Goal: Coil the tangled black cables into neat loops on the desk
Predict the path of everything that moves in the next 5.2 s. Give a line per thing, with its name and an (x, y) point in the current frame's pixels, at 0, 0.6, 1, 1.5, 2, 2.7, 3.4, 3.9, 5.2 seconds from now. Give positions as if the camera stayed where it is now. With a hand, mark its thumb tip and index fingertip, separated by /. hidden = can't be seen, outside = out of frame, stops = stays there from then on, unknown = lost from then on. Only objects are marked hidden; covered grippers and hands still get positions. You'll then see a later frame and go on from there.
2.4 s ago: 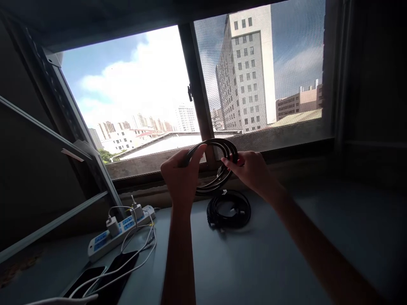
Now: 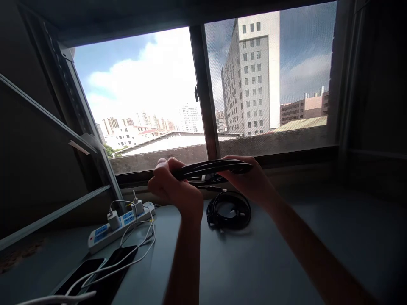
coiled black cable: (210, 174) (210, 175) (210, 175) (211, 170) (208, 174) (210, 169) (210, 182) (214, 188) (228, 202)
left hand: (155, 157)/(178, 175) (156, 163)/(181, 187) (147, 157)/(165, 189) (165, 143)/(174, 173) (158, 156)/(173, 171) (150, 151)/(165, 176) (183, 142)/(184, 170) (196, 144)/(190, 173) (219, 193)/(216, 188)
right hand: (214, 170)/(218, 175) (213, 167)/(213, 172) (213, 165)/(215, 172) (217, 163)/(217, 174) (218, 171)/(224, 183) (222, 163)/(216, 171) (214, 166)/(215, 156) (219, 162)/(216, 161) (234, 194)/(235, 190)

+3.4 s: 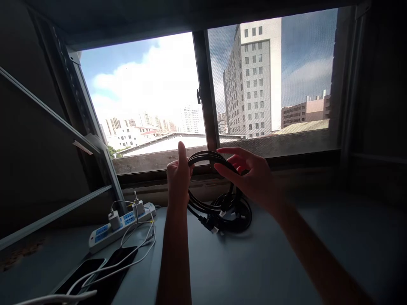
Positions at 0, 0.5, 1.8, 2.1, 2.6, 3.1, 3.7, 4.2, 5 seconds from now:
coiled black cable: (211, 184) (215, 190) (229, 204) (232, 215) (232, 213) (230, 212) stops
left hand: (185, 144)/(186, 171) (198, 146)/(192, 175) (220, 195)/(217, 190) (222, 199)/(220, 197) (216, 202)/(219, 197) (219, 208)/(213, 200) (218, 214)/(213, 205) (217, 214)/(210, 205) (212, 212)/(211, 206)
right hand: (215, 168)/(217, 158) (220, 165)/(217, 163) (235, 196)/(236, 192) (239, 204)/(242, 202) (239, 204)/(242, 202) (238, 202)/(240, 200) (248, 203)/(245, 208) (249, 208)/(242, 207) (250, 206)/(248, 206)

